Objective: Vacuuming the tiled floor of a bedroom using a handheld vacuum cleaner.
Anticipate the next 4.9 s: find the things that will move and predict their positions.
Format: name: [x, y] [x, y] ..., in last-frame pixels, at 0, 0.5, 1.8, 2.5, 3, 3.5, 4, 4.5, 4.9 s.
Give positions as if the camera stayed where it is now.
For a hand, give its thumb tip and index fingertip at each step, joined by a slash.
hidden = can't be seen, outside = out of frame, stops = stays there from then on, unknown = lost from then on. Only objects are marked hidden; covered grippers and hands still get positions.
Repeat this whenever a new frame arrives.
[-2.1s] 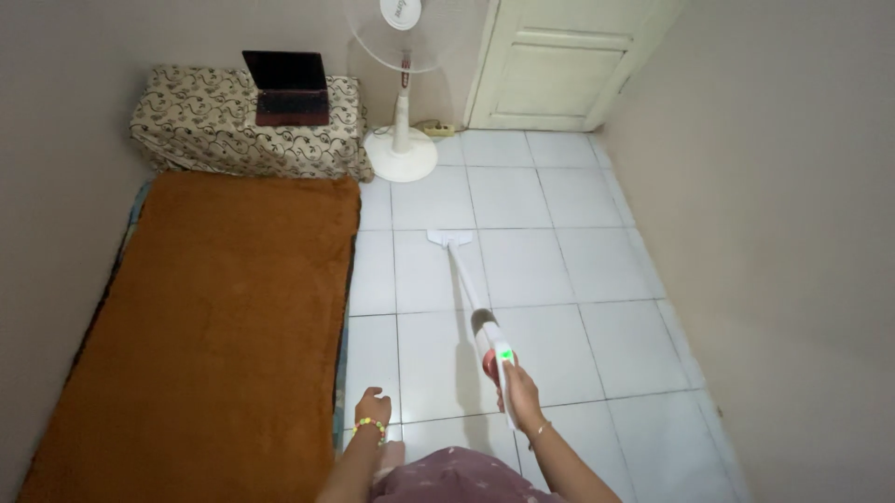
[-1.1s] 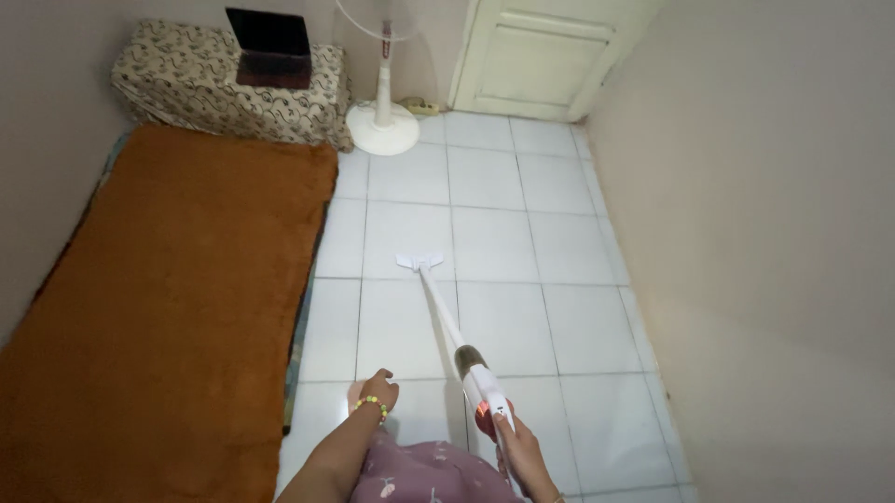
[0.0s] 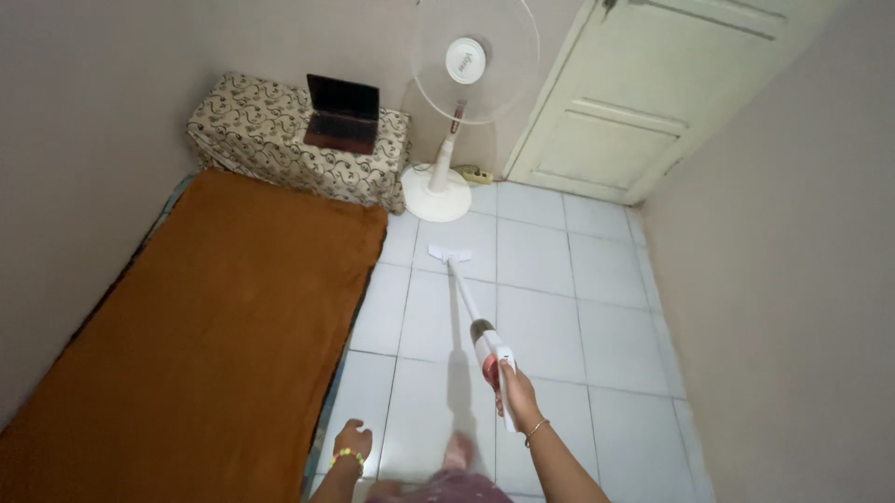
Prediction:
white stick vacuum cleaner: [482, 333] [482, 288] [474, 367] outside outside outside outside outside outside
left hand: [371, 423]/[362, 414] [379, 384]/[370, 378] [354, 433]/[344, 419] outside outside outside outside outside outside
right hand: [504, 359]/[493, 374] [502, 306]/[492, 312] [494, 399]/[486, 398] outside outside outside outside outside outside

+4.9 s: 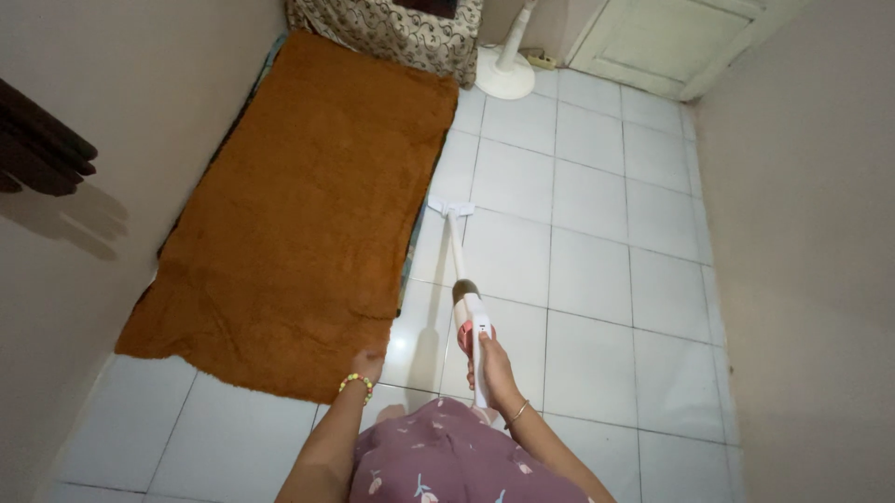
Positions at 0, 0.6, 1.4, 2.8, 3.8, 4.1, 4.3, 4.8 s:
white stick vacuum cleaner: [466, 293] [487, 360] [473, 311] [576, 424] [571, 306] [577, 261] [580, 246] [595, 309]
left hand: [387, 349]/[380, 344] [380, 357]/[377, 354] [383, 356]/[376, 352] [454, 401]/[445, 393] [447, 346]/[440, 340] [448, 341]/[439, 337] [450, 343]/[440, 339] [459, 351]/[448, 348]
right hand: [484, 331]/[470, 345] [536, 429]/[521, 446] [494, 356]/[479, 368] outside [596, 344]/[579, 359] [598, 282]/[580, 296] [601, 265]/[583, 275] [623, 352]/[608, 369]

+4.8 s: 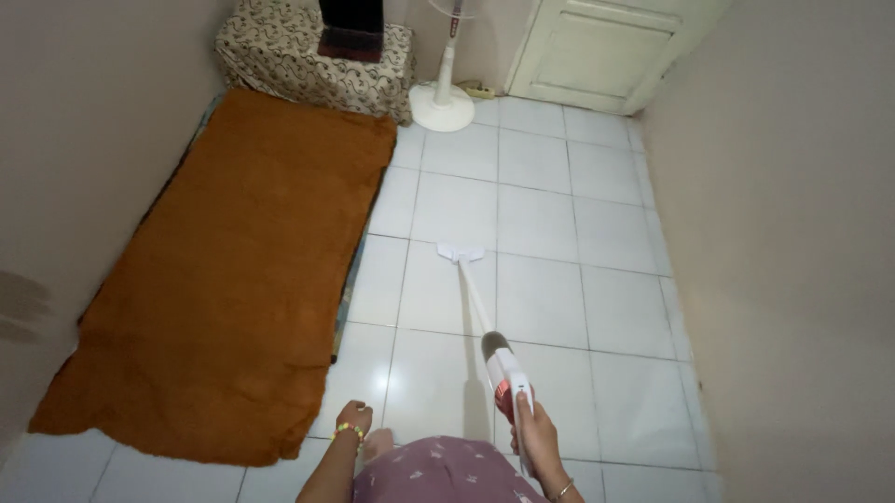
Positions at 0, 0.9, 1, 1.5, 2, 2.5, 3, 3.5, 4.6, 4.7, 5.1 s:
white stick vacuum cleaner: [495, 347] [511, 326] [508, 317] [495, 260] [468, 206] [479, 156] [489, 134] [469, 105] [489, 153] [496, 161] [502, 197]
left hand: [373, 400]/[366, 397] [425, 367]/[416, 361] [424, 362]/[418, 357] [402, 305]/[394, 300] [402, 268]/[397, 263] [402, 242]/[395, 240] [413, 216]/[406, 217] [392, 174]/[386, 176] [424, 187]/[419, 187] [437, 198]/[432, 199] [453, 223]/[449, 221]
right hand: [522, 392]/[512, 410] [533, 377]/[521, 385] [528, 365]/[519, 372] [514, 295]/[504, 311] [481, 228]/[473, 234] [486, 172]/[481, 178] [495, 147]/[495, 157] [475, 121]/[472, 128] [500, 175]/[500, 188] [507, 187]/[505, 199] [516, 228]/[510, 238]

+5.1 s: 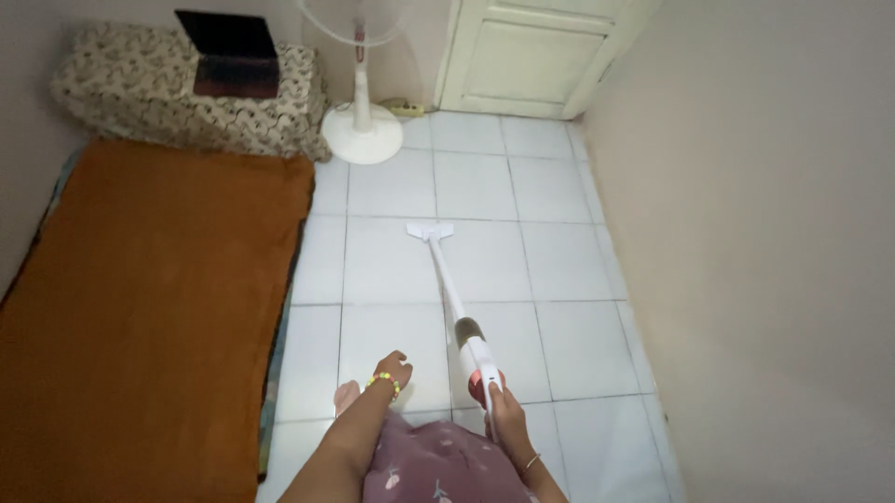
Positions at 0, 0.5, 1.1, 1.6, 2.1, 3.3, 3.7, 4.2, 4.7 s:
white stick vacuum cleaner: [468, 333] [457, 362] [435, 449] outside outside outside outside outside outside
left hand: [412, 362]/[406, 352] [385, 396]/[379, 385] [335, 502]/[328, 491] outside outside outside outside outside outside
right hand: [493, 382]/[485, 386] [461, 421]/[464, 418] outside outside outside outside outside outside outside

